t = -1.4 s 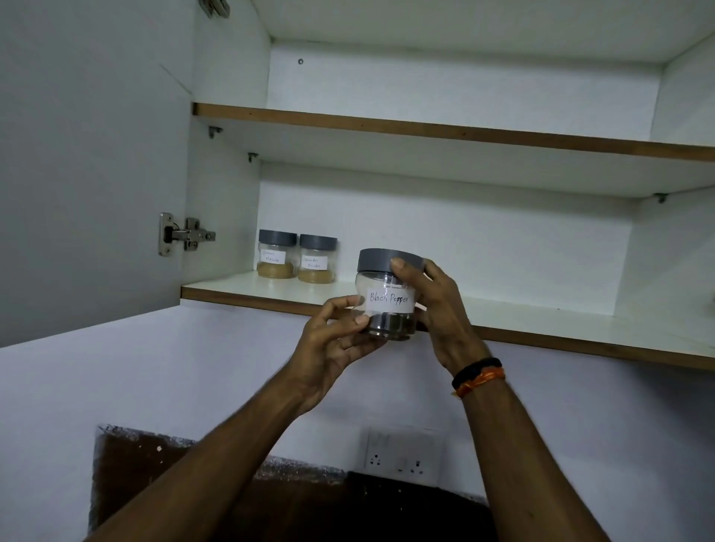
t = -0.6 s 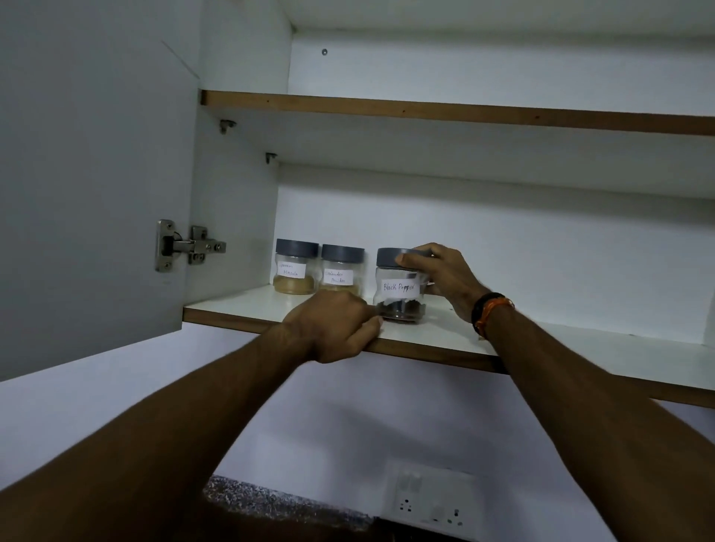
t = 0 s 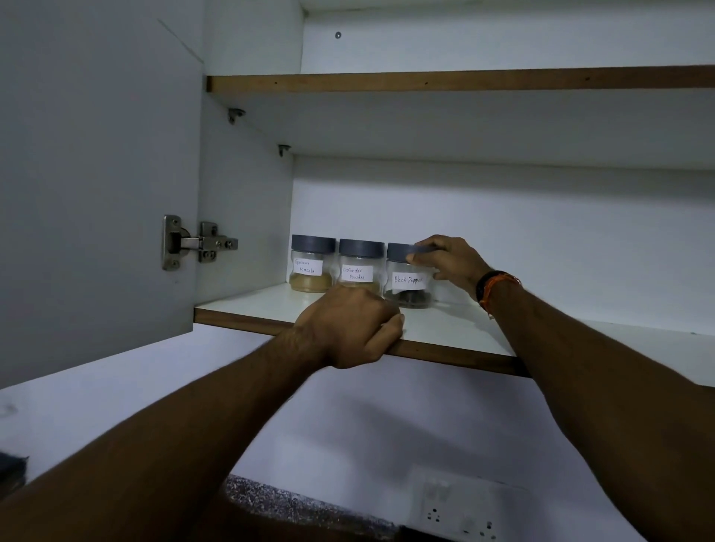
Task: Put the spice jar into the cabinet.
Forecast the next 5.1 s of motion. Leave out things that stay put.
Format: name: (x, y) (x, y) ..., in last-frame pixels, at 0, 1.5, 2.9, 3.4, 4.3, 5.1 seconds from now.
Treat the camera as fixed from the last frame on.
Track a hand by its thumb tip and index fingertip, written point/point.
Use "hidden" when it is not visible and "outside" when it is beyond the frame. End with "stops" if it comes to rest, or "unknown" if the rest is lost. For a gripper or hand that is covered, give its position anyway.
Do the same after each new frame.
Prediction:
left hand: (402, 313)/(382, 333) (402, 313)/(384, 328) outside outside outside outside
right hand: (410, 257)/(413, 250) (488, 316)/(475, 314) outside outside outside outside

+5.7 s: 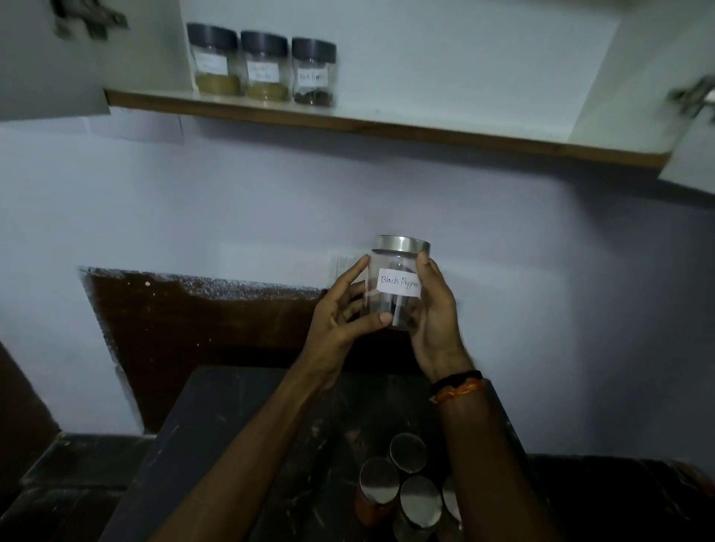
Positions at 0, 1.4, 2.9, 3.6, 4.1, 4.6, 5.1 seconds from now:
black pepper jar with silver lid: (397, 283) (401, 53) (359, 79) stops
left hand: (390, 319)/(367, 262) (372, 95)/(364, 121) (385, 135)/(381, 116) (384, 134)/(377, 118) (386, 135)/(394, 113) (394, 227)/(406, 184) (365, 439)/(375, 402)
right hand: (418, 258)/(399, 253) (404, 19)/(408, 26) (360, 63)/(368, 55) (376, 60)/(396, 51) (398, 90)/(401, 84) (414, 221)/(407, 214) (400, 421)/(391, 417)

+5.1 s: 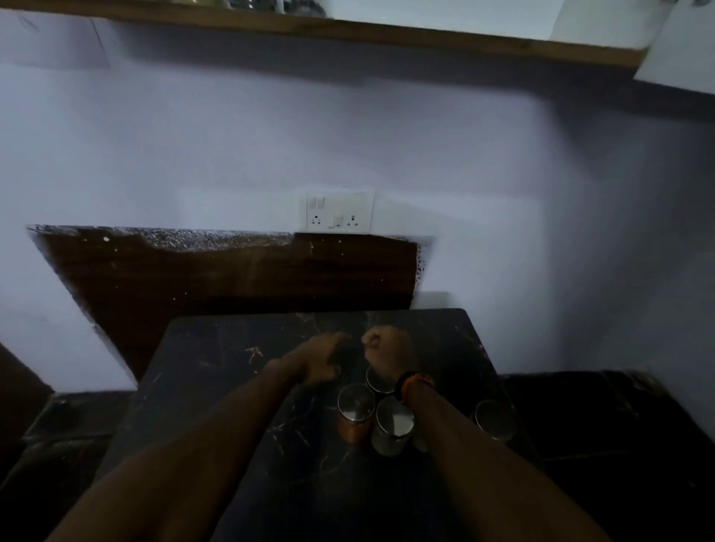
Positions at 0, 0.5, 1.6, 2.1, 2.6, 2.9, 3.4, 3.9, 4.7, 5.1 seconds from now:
red chilli powder jar: (355, 413) (349, 410) (321, 404) (332, 348) (350, 338) (354, 323) (365, 220) (386, 51) outside outside
left hand: (338, 369)/(348, 335) (332, 429)/(337, 396) (301, 391)/(319, 402) (316, 360)/(317, 339) (350, 363)/(334, 323) (347, 354)/(335, 312) (361, 253)/(340, 208) (378, 100)/(357, 46) (358, 40)/(360, 11) (360, 40)/(368, 12)
right hand: (372, 350)/(363, 347) (335, 415)/(350, 383) (325, 411)/(330, 360) (345, 337)/(363, 311) (359, 315)/(370, 295) (363, 295)/(369, 279) (381, 187)/(382, 174) outside outside outside

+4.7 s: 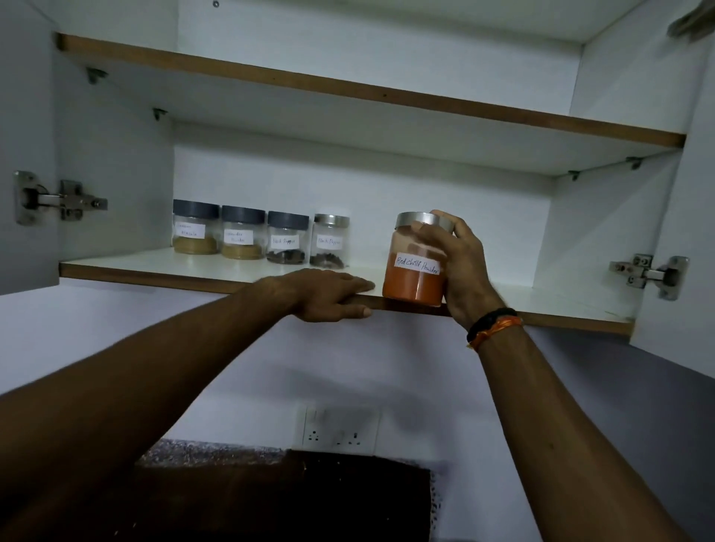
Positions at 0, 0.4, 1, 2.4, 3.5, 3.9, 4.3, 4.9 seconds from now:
red chilli powder jar: (418, 260) (391, 245) (376, 250) (369, 248) stops
left hand: (370, 308)/(372, 281) (371, 307)/(379, 281) (370, 307)/(378, 281) (370, 304)/(377, 280) (378, 539)/(399, 476) outside outside outside
right hand: (416, 230)/(428, 215) (384, 220)/(393, 209) (377, 232)/(379, 220) (388, 229)/(389, 230) (446, 493)/(427, 478) outside outside outside

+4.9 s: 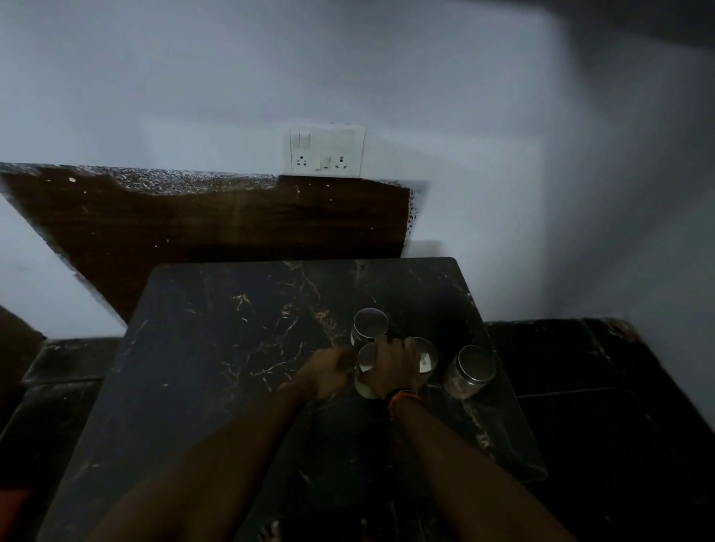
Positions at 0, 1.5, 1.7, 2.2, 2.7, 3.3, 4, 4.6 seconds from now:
fennel seed jar: (369, 372) (374, 200) (388, 133) outside outside outside outside outside
left hand: (348, 369)/(359, 357) (358, 229)/(356, 202) (369, 171)/(363, 142) (398, 17)/outside outside outside stops
right hand: (356, 367)/(376, 344) (391, 169)/(388, 160) (406, 101)/(401, 88) outside outside outside outside outside

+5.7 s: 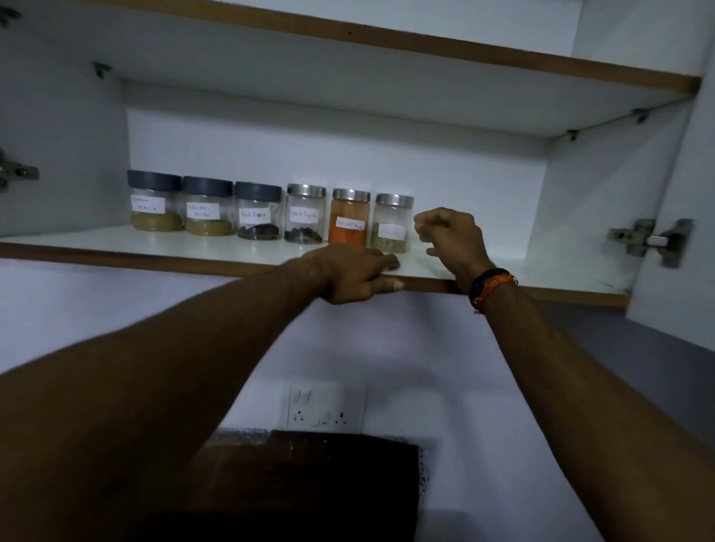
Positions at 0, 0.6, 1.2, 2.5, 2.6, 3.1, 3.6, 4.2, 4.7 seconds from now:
cinnamon jar: outside outside outside outside outside outside outside (448, 396) (473, 279)
left hand: (399, 280)/(397, 260) (404, 341)/(417, 288) outside outside outside outside outside (425, 415)/(418, 369) (446, 305)/(441, 274)
right hand: (421, 225)/(417, 221) (460, 340)/(444, 330) outside outside outside outside (425, 521)/(427, 482) (453, 329)/(459, 300) (471, 228)/(473, 219)

